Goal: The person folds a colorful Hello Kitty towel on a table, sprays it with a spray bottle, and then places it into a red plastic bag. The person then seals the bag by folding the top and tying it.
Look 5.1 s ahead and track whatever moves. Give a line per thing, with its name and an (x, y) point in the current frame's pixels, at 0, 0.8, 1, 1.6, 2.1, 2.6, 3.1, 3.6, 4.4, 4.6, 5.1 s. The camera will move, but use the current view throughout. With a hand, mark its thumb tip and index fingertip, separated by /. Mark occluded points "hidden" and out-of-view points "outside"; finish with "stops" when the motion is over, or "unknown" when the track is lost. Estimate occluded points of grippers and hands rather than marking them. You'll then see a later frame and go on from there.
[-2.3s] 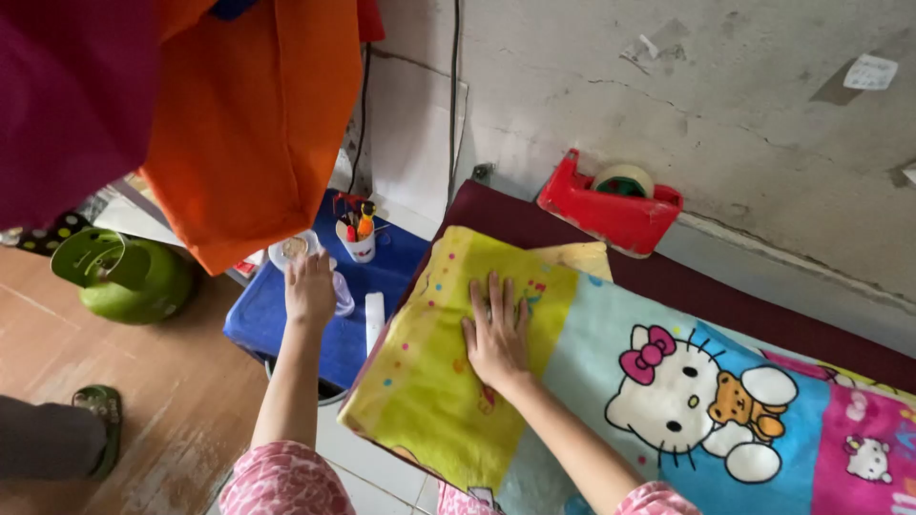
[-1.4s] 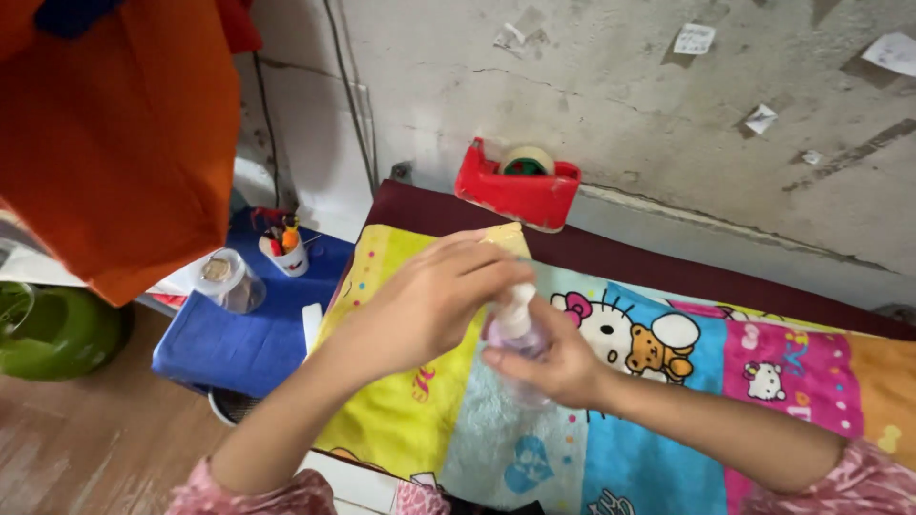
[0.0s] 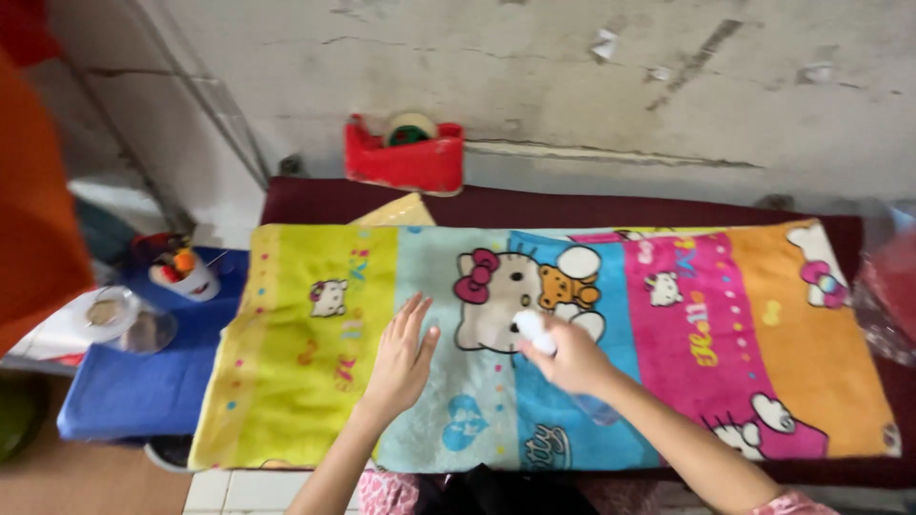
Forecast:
colorful Hello Kitty towel: (544, 348) (544, 348) (544, 348) (544, 348) (544, 348) (539, 315) (555, 313) (535, 322) (527, 351) (536, 354) (551, 354)
clear spray bottle with white nozzle: (567, 365) (688, 391) (757, 362) (727, 495) (708, 505) (724, 441) (719, 440) (655, 444) (626, 457) (612, 453) (568, 428)
left hand: (433, 331)/(428, 302) (581, 310)/(578, 277) (591, 314)/(583, 273) (580, 325)/(573, 285) (621, 454)/(656, 440) (679, 411)/(694, 400) (697, 331)/(756, 300) (698, 354)/(750, 318) (430, 445)/(465, 439) (414, 324)/(452, 313) (449, 276)/(475, 264)
right hand: (519, 346)/(523, 327) (663, 343)/(673, 339) (755, 310)/(772, 308) (724, 448)/(738, 441) (728, 455)/(726, 444) (745, 392)/(741, 378) (777, 417)/(772, 410) (683, 394)/(678, 395) (668, 390)/(659, 380) (641, 392)/(631, 402) (540, 414)/(559, 388)

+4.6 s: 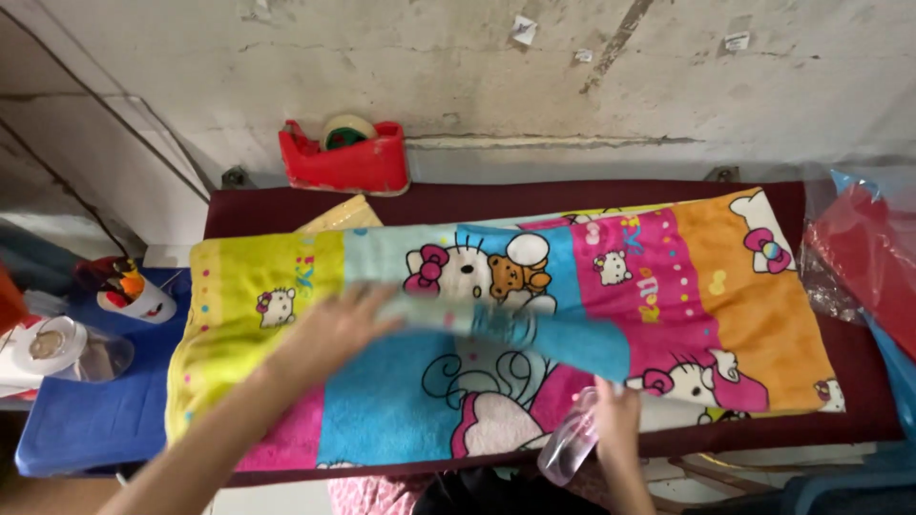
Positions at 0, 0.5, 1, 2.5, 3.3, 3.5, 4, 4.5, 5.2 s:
colorful Hello Kitty towel: (494, 343) (501, 342) (497, 332) (504, 325) (471, 348) (471, 325) (471, 325) (556, 310) (622, 306)
clear spray bottle with white nozzle: (574, 433) (520, 414) (464, 349) (489, 431) (630, 452) (621, 452) (747, 309) (729, 404) (785, 413)
left hand: (357, 325)/(396, 310) (384, 274)/(410, 259) (370, 369)/(388, 327) (193, 487)/(201, 424) (333, 324)/(309, 297) (338, 319)/(315, 289) (541, 257)/(524, 217) (660, 227)/(639, 196) (757, 207)/(727, 187)
right hand: (598, 372)/(591, 382) (492, 403)/(509, 376) (443, 348)/(452, 305) (475, 462)/(462, 417) (605, 457)/(610, 422) (596, 465)/(596, 427) (759, 254)/(797, 241) (784, 374)/(789, 378) (836, 380)/(870, 406)

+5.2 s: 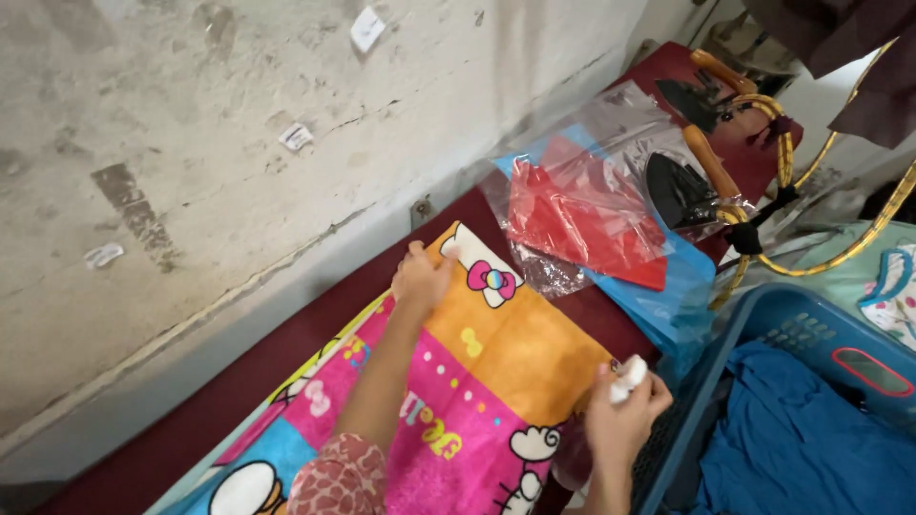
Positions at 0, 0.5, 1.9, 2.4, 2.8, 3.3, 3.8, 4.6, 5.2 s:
colorful Hello Kitty towel: (415, 422) (409, 420) outside outside outside outside outside outside outside
clear spray bottle with white nozzle: (594, 426) (549, 422) (347, 416) (395, 344) (386, 414) (361, 427) outside (225, 512) (295, 478)
left hand: (452, 251)/(420, 247) (462, 279)/(433, 251) outside (317, 513)/(306, 499) outside outside outside outside outside
right hand: (603, 368)/(636, 368) (547, 392)/(576, 362) (349, 468)/(343, 436) (387, 379)/(383, 349) (350, 465)/(355, 436) (298, 470)/(311, 450) outside outside (234, 497)/(215, 466)

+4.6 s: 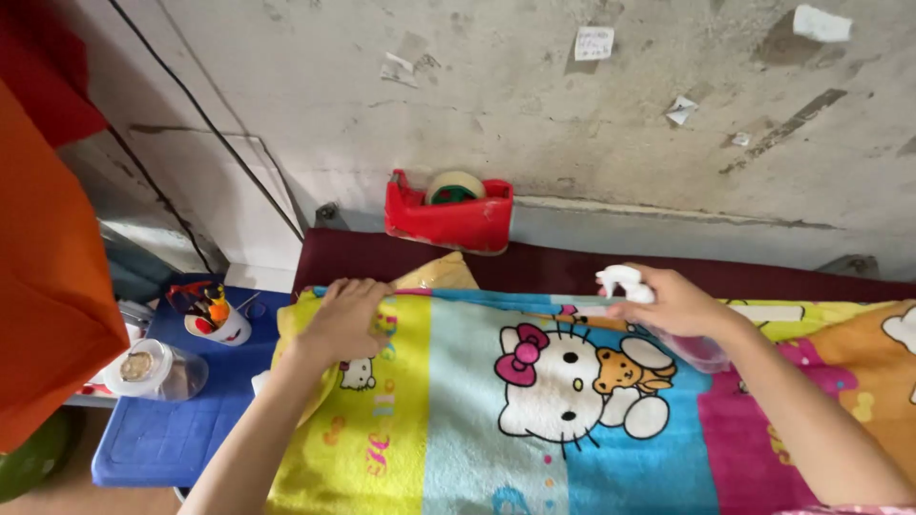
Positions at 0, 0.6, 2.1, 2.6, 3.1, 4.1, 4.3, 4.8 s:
colorful Hello Kitty towel: (587, 408) (589, 412) hidden hidden hidden (579, 375) stops
clear spray bottle with white nozzle: (666, 322) (717, 343) (599, 374) (886, 344) (625, 336) (891, 474) outside outside
right hand: (609, 313)/(599, 287) (664, 318)/(655, 291) (599, 409)/(590, 389) (792, 367)/(804, 350) (588, 352)/(579, 327) (890, 399)/(896, 420) (845, 474)/(857, 486) outside

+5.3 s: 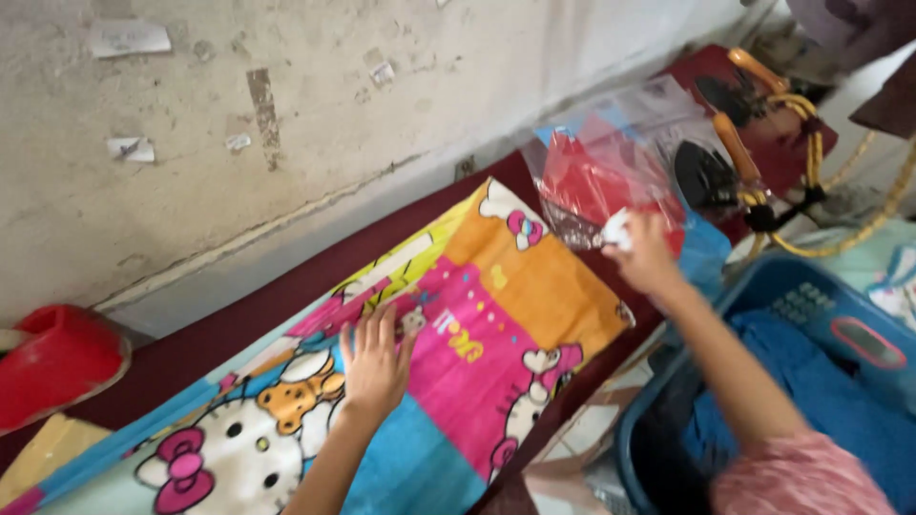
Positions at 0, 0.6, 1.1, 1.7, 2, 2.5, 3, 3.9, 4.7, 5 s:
colorful Hello Kitty towel: (365, 393) (408, 359) (334, 441) (338, 431) (338, 431) (314, 473) (348, 447) outside (336, 470) (380, 452)
left hand: (413, 335)/(390, 302) (463, 214)/(457, 215) (387, 346)/(351, 325) (341, 398)/(305, 371) outside outside outside outside outside/(422, 503) outside/(366, 495)
right hand: (606, 249)/(623, 216) (542, 195)/(553, 176) (485, 184)/(495, 173) (358, 359)/(342, 325) (245, 447)/(229, 402) (267, 464)/(253, 412) (303, 499)/(271, 461) (347, 483)/(327, 443) (431, 388)/(371, 412) (421, 446)/(404, 403)

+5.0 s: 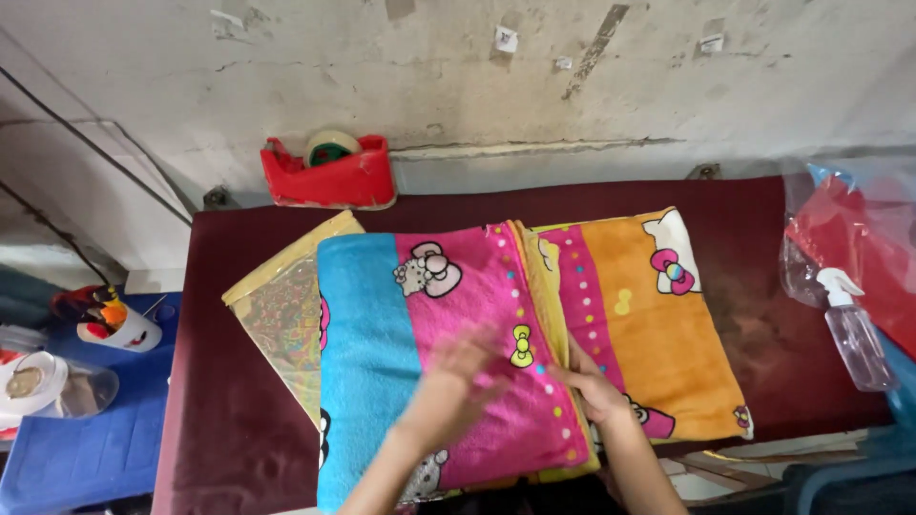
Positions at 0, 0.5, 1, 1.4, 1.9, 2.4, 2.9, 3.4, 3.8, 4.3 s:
colorful Hello Kitty towel: (508, 351) (504, 354) (542, 345) (542, 342) (553, 339) (546, 343) (510, 309) (511, 283) stops
left hand: (508, 395)/(513, 365) (433, 356)/(408, 310) (530, 376)/(516, 323) (436, 257)/(407, 222) (446, 226)/(425, 226) (400, 278)/(380, 273) (379, 274)/(339, 252) (437, 359)/(406, 309) (476, 241)/(452, 201) (581, 260)/(564, 213)
right hand: (556, 363)/(548, 325) (531, 352)/(534, 307) (668, 342)/(679, 313) (662, 265)/(668, 259) (681, 250)/(696, 243) (655, 260)/(677, 238) (656, 243)/(678, 243) (576, 326)/(598, 290) (546, 227)/(559, 195) (776, 252)/(809, 232)

